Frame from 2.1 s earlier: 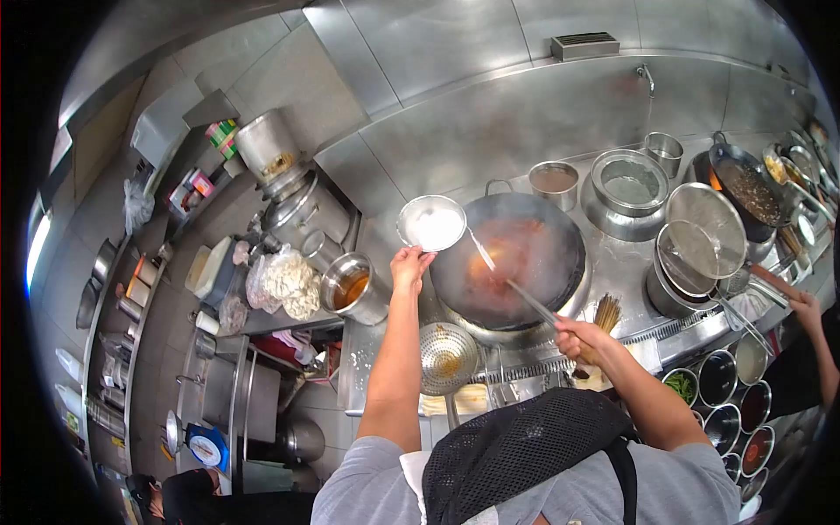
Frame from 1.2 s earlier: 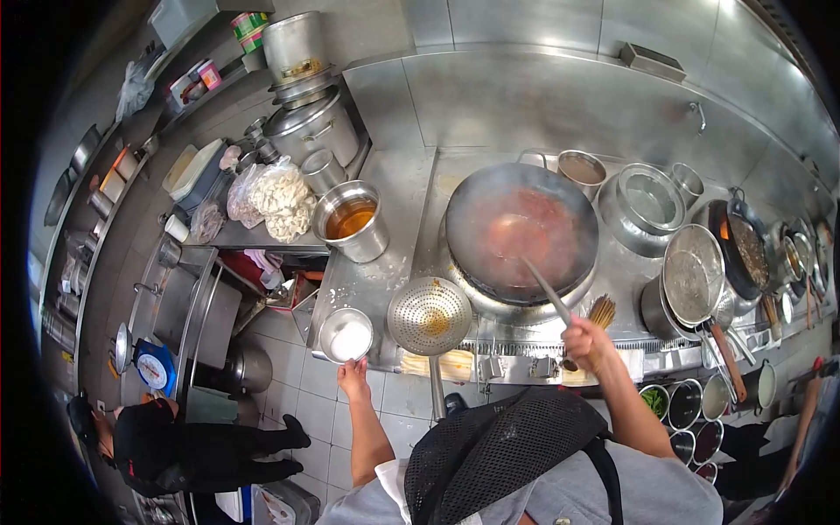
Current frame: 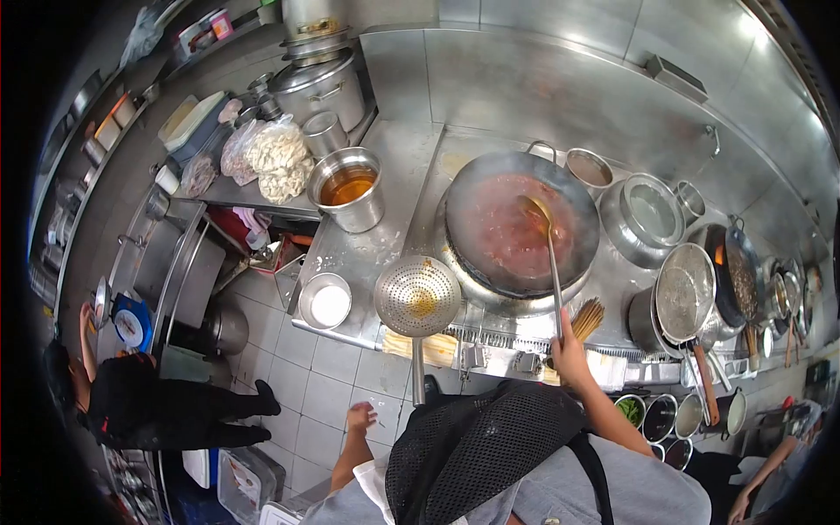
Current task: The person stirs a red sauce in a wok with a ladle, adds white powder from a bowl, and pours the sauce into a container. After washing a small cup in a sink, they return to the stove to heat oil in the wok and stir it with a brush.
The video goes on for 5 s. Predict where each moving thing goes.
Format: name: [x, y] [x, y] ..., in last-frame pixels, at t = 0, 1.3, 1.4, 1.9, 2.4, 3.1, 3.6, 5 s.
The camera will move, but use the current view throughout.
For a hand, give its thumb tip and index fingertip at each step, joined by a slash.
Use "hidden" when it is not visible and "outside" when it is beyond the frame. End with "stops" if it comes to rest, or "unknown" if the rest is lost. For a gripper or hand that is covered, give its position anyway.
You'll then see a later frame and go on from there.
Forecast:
long metal ladle with wooden grip: [554, 269] [559, 270] [561, 273] [544, 283] [538, 288] [555, 279] [569, 272] [555, 284]
left hand: [368, 402]/[368, 398] [378, 411]/[377, 410] [379, 410]/[380, 407] [371, 405]/[372, 402] [379, 412]/[380, 410] [372, 410]/[373, 407] [314, 358]/[321, 358] [340, 363]/[341, 362]
right hand: [556, 336]/[567, 305] [557, 322]/[571, 293] [556, 337]/[570, 307] [547, 339]/[554, 314] [548, 334]/[550, 318] [551, 328]/[554, 314] [586, 317]/[589, 312] [545, 338]/[566, 310]

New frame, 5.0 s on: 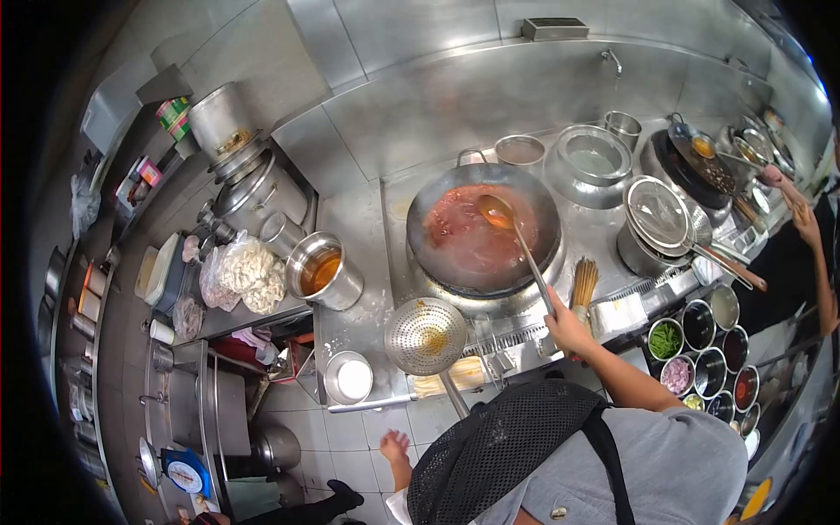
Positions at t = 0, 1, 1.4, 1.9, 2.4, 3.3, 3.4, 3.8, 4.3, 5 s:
small steel bowl with white starch: [348, 378] [348, 378] [348, 378] [348, 378] [348, 378] [348, 378] [348, 378] [348, 378] [349, 377] [353, 307]
long metal ladle with wooden grip: [532, 264] [531, 261] [528, 251] [528, 252] [527, 248] [513, 259] [524, 248] [511, 261] [520, 264] [543, 256]
left hand: [387, 426]/[388, 425] [353, 396]/[359, 396] [433, 444]/[433, 445] [435, 440]/[435, 440] [457, 458]/[454, 459] [449, 458]/[452, 458] [446, 459]/[449, 459] [371, 422]/[380, 417] [359, 395]/[361, 395] [340, 336]/[341, 338]
right hand: [548, 313]/[553, 280] [551, 311]/[553, 279] [548, 294]/[549, 264] [546, 294]/[544, 268] [545, 292]/[542, 269] [543, 282]/[536, 269] [546, 290]/[544, 263] [539, 279]/[531, 265] [547, 283]/[540, 271] [556, 301]/[558, 268]

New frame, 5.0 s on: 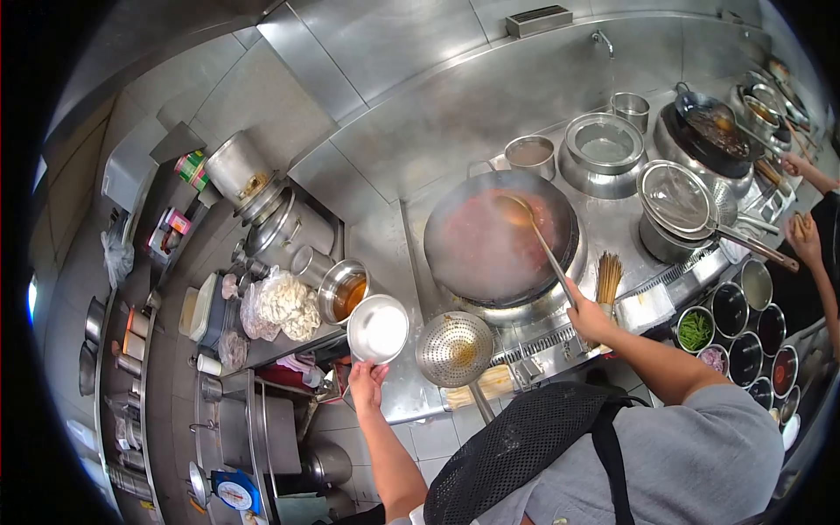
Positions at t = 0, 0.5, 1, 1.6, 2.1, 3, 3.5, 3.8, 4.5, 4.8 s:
small steel bowl with white starch: [378, 329] [394, 258] [406, 263] [407, 314] [418, 347] [417, 346] [414, 338] [414, 316] [414, 234] [422, 214]
long metal ladle with wooden grip: [553, 261] [558, 257] [552, 247] [571, 219] [540, 273] [544, 133] [560, 242] [542, 260] [552, 257] [544, 269]
left hand: [367, 357]/[367, 359] [377, 284]/[376, 288] [396, 291]/[395, 294] [397, 342]/[397, 348] [407, 374]/[406, 382] [405, 371]/[405, 379] [402, 365]/[402, 371] [401, 343]/[401, 349] [394, 255]/[393, 260] [403, 231]/[402, 236]
right hand: [570, 305]/[568, 271] [578, 297]/[575, 265] [581, 288]/[577, 255] [596, 262]/[595, 232] [568, 293]/[566, 289] [593, 197]/[584, 161] [585, 293]/[585, 263] [569, 292]/[565, 274] [571, 303]/[571, 271] [575, 290]/[566, 281]

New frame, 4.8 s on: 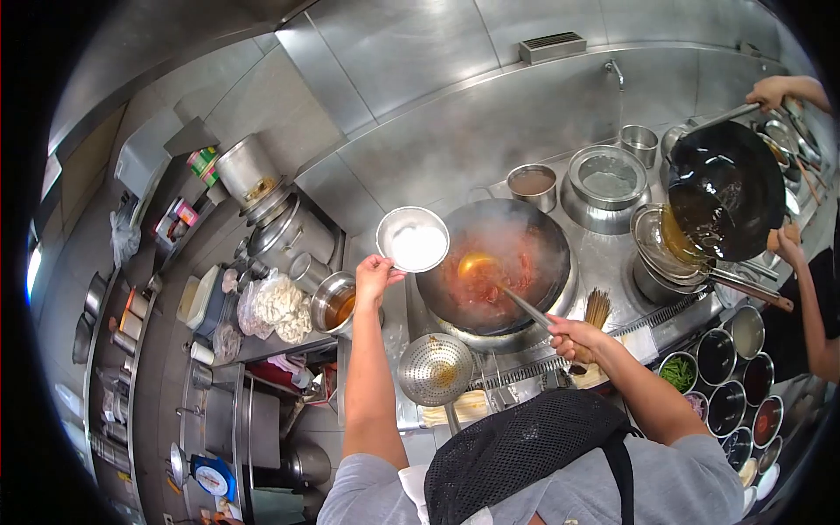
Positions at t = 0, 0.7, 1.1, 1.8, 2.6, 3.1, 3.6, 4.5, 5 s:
small steel bowl with white starch: [412, 239] [418, 221] [414, 255] [362, 390] [361, 398] stops
long metal ladle with wooden grip: [524, 304] [545, 289] [524, 295] [528, 312] [530, 291] [532, 290] [539, 295] [554, 252] [520, 308]
left hand: [391, 254]/[389, 260] [403, 238]/[401, 243] [405, 278]/[406, 281] [362, 407]/[363, 411] [392, 433]/[391, 431] [458, 489]/[457, 490] [430, 471]/[430, 470] [456, 473]/[457, 472] [441, 490]/[441, 487]
right hand: [551, 328]/[546, 318] [563, 338]/[564, 306] [539, 330]/[541, 302] [540, 356]/[541, 329] [539, 347]/[540, 322] [547, 342]/[548, 310] [555, 341]/[556, 309] [579, 296]/[578, 269] [536, 329]/[535, 329]

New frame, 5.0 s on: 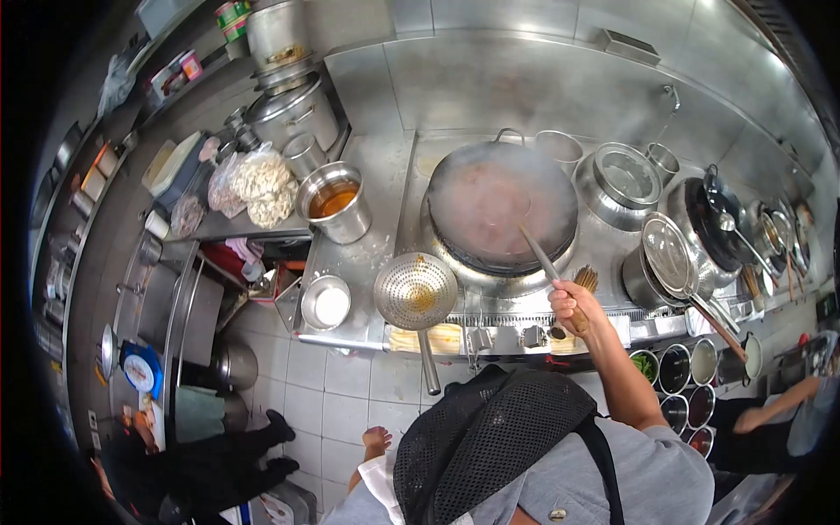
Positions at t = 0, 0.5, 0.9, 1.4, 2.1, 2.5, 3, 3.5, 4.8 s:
long metal ladle with wooden grip: [539, 253] [603, 174] [586, 184] [538, 263] stops
orange-tinted plastic container: hidden hidden hidden hidden hidden hidden outside outside [551, 500]
left hand: [383, 423]/[383, 420] [358, 396]/[359, 395] [349, 334]/[347, 329] [650, 209]/[648, 206] [640, 186]/[636, 179] [609, 203]/[617, 185] [403, 296]/[401, 284] [558, 377]/[574, 368] [533, 489]/[534, 480]
right hand: [559, 276]/[557, 276] [621, 214]/[617, 200] [595, 244]/[602, 216] [604, 286]/[605, 270] [633, 338]/[625, 328] [563, 383]/[564, 374] [558, 374]/[567, 362] outside [574, 522]/[583, 510]

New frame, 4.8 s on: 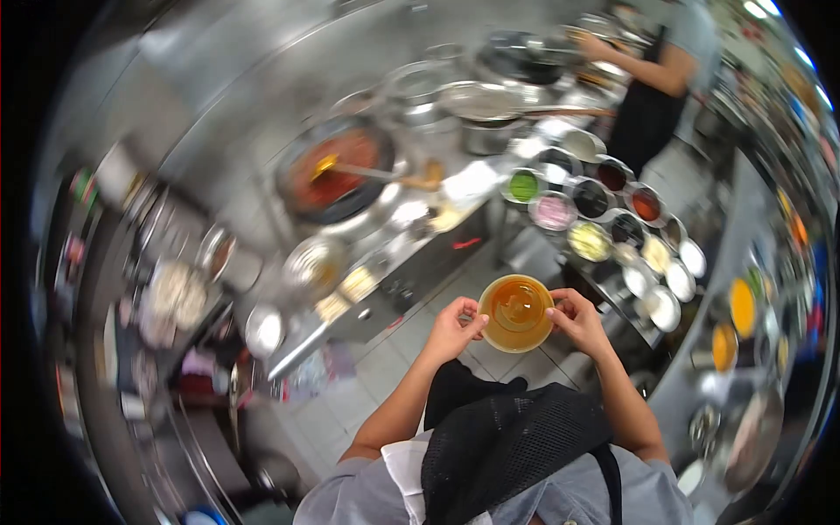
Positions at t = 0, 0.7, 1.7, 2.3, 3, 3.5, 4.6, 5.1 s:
long metal ladle with wooden grip: [373, 173] [373, 173] [356, 124] [341, 171] [335, 168] [326, 206] [335, 220] [352, 140]
orange-tinted plastic container: [516, 312] [298, 263] stops
left hand: [483, 310]/[479, 304] [292, 276]/[288, 278] [363, 367]/[362, 370] [405, 385]/[406, 386] [386, 394]/[386, 394] [405, 399]/[402, 399] [393, 390]/[393, 391] [395, 396]/[396, 396]
right hand: [549, 307]/[549, 294] [368, 209]/[366, 200] [369, 127]/[364, 123] [343, 151]/[337, 162] [335, 148]/[323, 163] [335, 186]/[331, 198] [356, 205]/[350, 214] [355, 150]/[353, 151]

